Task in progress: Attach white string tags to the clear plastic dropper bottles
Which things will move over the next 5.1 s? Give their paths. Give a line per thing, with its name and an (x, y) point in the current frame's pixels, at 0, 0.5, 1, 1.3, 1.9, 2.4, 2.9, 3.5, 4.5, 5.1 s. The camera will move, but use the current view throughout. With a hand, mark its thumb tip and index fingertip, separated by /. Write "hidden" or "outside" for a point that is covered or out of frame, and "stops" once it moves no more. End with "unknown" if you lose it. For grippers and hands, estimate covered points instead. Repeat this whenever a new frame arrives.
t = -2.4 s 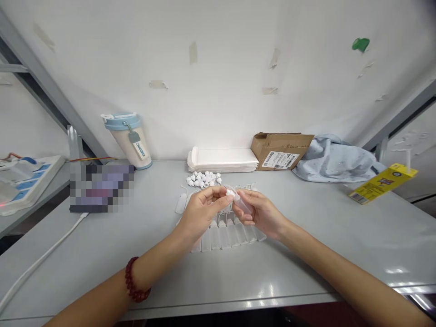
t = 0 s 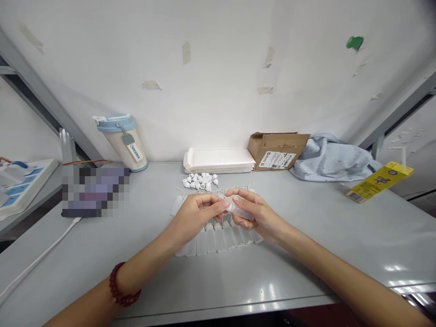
clear plastic dropper bottle: (238, 208) (238, 211) (230, 196) (229, 197) (228, 200) (231, 198) (233, 198) (232, 200) (229, 201) (266, 169)
white dropper cap: (228, 203) (228, 206) (219, 196) (219, 198) (219, 201) (221, 199) (224, 201) (222, 204) (222, 202) (259, 166)
left hand: (229, 203)/(229, 212) (231, 209)/(235, 211) (224, 197)/(224, 203) (225, 202)/(225, 200) (227, 204)/(227, 204) (226, 203)/(224, 212) (228, 197)/(229, 220) (227, 199)/(228, 217) (226, 206)/(221, 211) (180, 180)/(186, 176)
right hand: (233, 195)/(228, 198) (231, 196)/(227, 197) (232, 198)/(229, 193) (234, 192)/(232, 203) (235, 193)/(227, 199) (238, 191)/(230, 197) (238, 190)/(230, 197) (237, 191)/(232, 201) (234, 193)/(233, 200) (264, 167)/(264, 168)

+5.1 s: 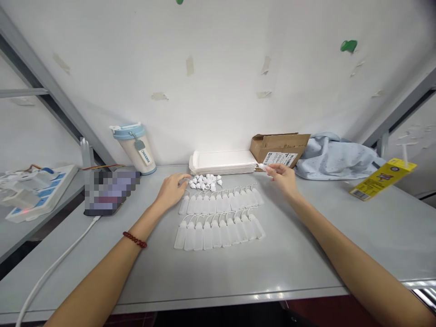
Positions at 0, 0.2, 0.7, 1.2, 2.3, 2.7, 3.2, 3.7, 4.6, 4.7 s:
clear plastic dropper bottle: (258, 197) (258, 197) (258, 197) (258, 197) (261, 193) (256, 189) (235, 195) (236, 198) stops
white dropper cap: hidden hidden hidden (190, 184) (198, 180) (217, 191) (224, 194) stops
left hand: (186, 181)/(192, 178) (188, 182)/(196, 179) (188, 185)/(194, 182) (189, 185)/(194, 182) (198, 180)/(200, 178) (217, 191)/(218, 189) (224, 193)/(224, 192) (226, 196)/(224, 194) stops
right hand: (266, 167)/(266, 168) (264, 171)/(264, 171) (266, 174)/(265, 172) (261, 180)/(259, 180) (257, 192)/(268, 197) (252, 184)/(261, 188) (236, 197)/(240, 195) (236, 200)/(237, 200) (233, 204)/(237, 200) (233, 203)/(237, 200)

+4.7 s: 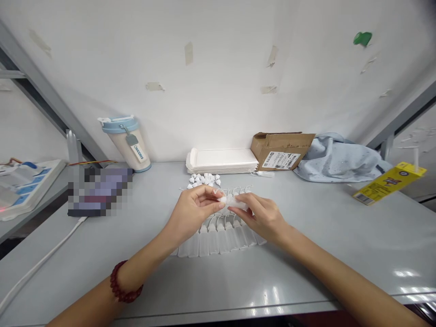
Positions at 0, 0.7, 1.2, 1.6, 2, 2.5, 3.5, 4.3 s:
left hand: (226, 203)/(222, 199) (228, 201)/(227, 213) (228, 199)/(227, 215) (229, 201)/(229, 214) (229, 203)/(229, 203) (227, 204)/(231, 203) (229, 203)/(227, 220) (229, 209)/(234, 209)

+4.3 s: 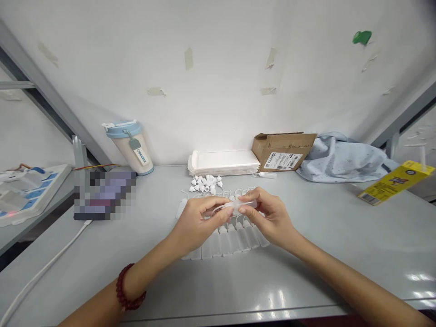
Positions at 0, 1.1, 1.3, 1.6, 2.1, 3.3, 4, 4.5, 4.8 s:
clear plastic dropper bottle: (238, 207) (236, 210) (234, 207) (234, 206) (234, 207) (272, 174) (274, 178) stops
white dropper cap: (229, 206) (227, 211) (226, 207) (225, 207) (226, 207) (264, 175) stops
left hand: (231, 211)/(236, 211) (232, 217)/(225, 229) (230, 211)/(226, 225) (232, 207)/(226, 229) (231, 207)/(226, 227) (190, 189)/(197, 191) (191, 190)/(198, 191) stops
right hand: (240, 207)/(239, 205) (238, 202)/(240, 210) (237, 199)/(240, 207) (237, 197)/(238, 205) (238, 198)/(238, 207) (270, 175)/(268, 173) (278, 181)/(272, 177) (273, 179)/(267, 176) (271, 178)/(265, 176)

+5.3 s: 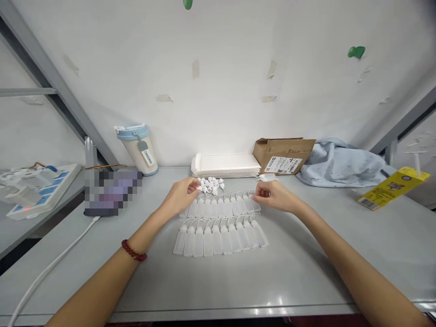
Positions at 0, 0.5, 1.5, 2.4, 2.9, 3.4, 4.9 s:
clear plastic dropper bottle: (255, 203) (256, 202) (252, 189) (234, 212) (236, 213) (238, 212) (240, 212)
white dropper cap: (200, 186) (208, 190) (215, 195) (226, 196) (226, 197) (226, 198) (229, 204)
left hand: (200, 190)/(201, 187) (211, 194)/(209, 188) (217, 197)/(217, 191) (227, 200)/(228, 192) (227, 202)/(228, 196) (227, 202)/(228, 197) (230, 202)/(232, 203)
right hand: (254, 197)/(261, 200) (257, 201)/(265, 203) (250, 193)/(258, 198) (234, 208)/(225, 213) (235, 205)/(230, 219) (237, 201)/(234, 219) (236, 198)/(233, 208)

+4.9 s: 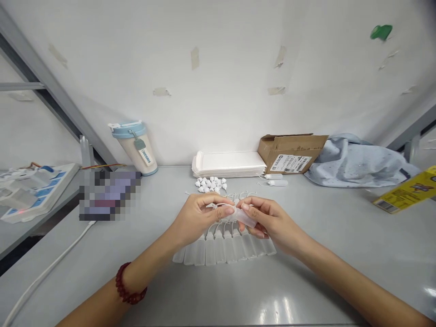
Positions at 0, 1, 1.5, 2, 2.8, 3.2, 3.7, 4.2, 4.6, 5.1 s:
clear plastic dropper bottle: (245, 216) (244, 217) (238, 208) (239, 209) (241, 209) (243, 210) (239, 214) (242, 209) stops
left hand: (235, 208)/(236, 208) (236, 210)/(236, 210) (232, 210)/(233, 202) (234, 208)/(233, 205) (233, 214)/(235, 212) (235, 214)/(238, 220) (230, 217)/(235, 222) (236, 213)/(240, 218) (233, 213)/(236, 213) (236, 209)/(235, 226)
right hand: (241, 203)/(237, 213) (241, 203)/(239, 210) (241, 203)/(240, 211) (243, 199)/(242, 213) (245, 196)/(251, 217) (245, 196)/(247, 213) (241, 202)/(244, 216) (247, 193)/(248, 209) stops

